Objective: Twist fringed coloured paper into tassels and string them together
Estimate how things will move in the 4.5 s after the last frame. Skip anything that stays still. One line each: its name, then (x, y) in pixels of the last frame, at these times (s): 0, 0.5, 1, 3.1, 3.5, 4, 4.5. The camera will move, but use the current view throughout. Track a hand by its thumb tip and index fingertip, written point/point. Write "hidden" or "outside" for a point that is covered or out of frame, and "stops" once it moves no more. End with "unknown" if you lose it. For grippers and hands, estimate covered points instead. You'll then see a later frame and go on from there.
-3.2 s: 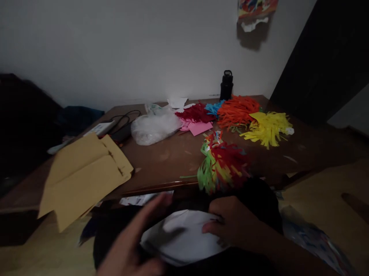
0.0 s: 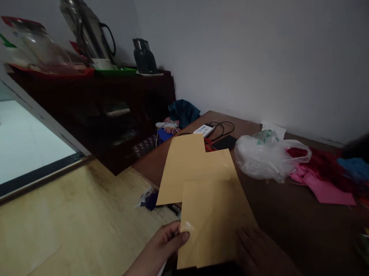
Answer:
white box with tassel picture: hidden (179, 252) (190, 249) outside outside outside outside
glossy yellow sticker sheet: (213, 221) (228, 221) (232, 220) (220, 216) (218, 212) (219, 217) (220, 212)
left hand: (192, 231)/(197, 234) (207, 222)/(211, 224) (216, 234)/(223, 231) (216, 251)/outside (219, 238)/outside (217, 241)/outside (217, 234)/outside

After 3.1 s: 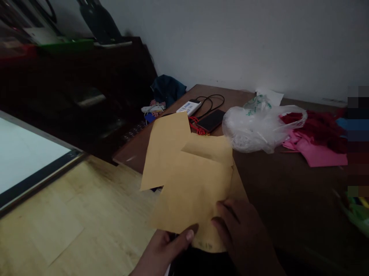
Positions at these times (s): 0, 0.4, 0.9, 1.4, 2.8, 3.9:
white box with tassel picture: (168, 271) (173, 263) (175, 261) (177, 259) (176, 256) outside
glossy yellow sticker sheet: (195, 199) (192, 196) (194, 201) (194, 197) (196, 190) (271, 270)
left hand: (194, 230)/(187, 252) (200, 216)/(189, 257) (200, 218)/(188, 254) (197, 213)/(188, 256) (195, 205)/(187, 247) outside
right hand: (217, 216)/(216, 207) (222, 209)/(212, 205) (214, 204)/(208, 211) (215, 205)/(212, 214) (223, 213)/(223, 223) outside

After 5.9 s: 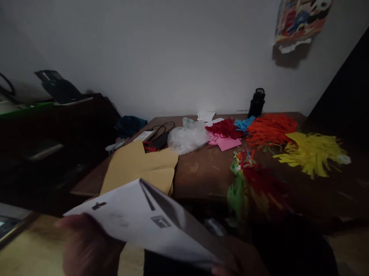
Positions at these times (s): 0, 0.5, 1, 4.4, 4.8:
white box with tassel picture: (156, 226) (184, 175) (183, 175) hidden (241, 250)
multicoloured paper tassel garland: (257, 188) (257, 188) (254, 176) hidden hidden
right hand: (220, 261)/(214, 234) (202, 203)/(201, 187) (252, 184)/(244, 166) unknown

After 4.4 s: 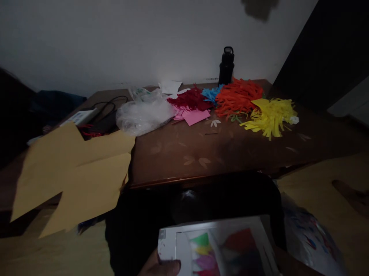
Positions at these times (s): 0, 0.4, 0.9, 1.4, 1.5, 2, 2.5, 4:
white box with tassel picture: hidden (207, 216) (183, 221) (190, 234) (187, 234) (184, 240) (189, 239) (189, 243)

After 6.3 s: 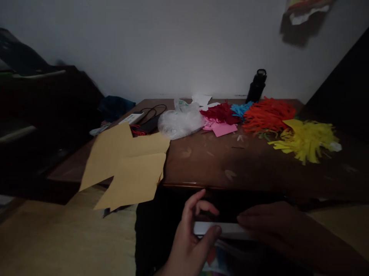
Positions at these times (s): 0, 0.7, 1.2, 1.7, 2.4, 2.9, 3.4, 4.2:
white box with tassel picture: (222, 251) (246, 257) (222, 248) outside (116, 240) (122, 234) (125, 239) (119, 233)
glossy yellow sticker sheet: (134, 179) (134, 179) (134, 179) (134, 179) (131, 188) (131, 189) (125, 195) (124, 188)
left hand: (215, 225)/(203, 194) (236, 233)/(247, 232) (220, 228)/(227, 228) (16, 245)/(31, 255) (135, 204)/(133, 234) (135, 204)/(134, 233) (137, 213)/(129, 250) (132, 204)/(124, 248)
right hand: (249, 234)/(239, 233) (253, 250)/(236, 227) (249, 239)/(238, 228) unknown

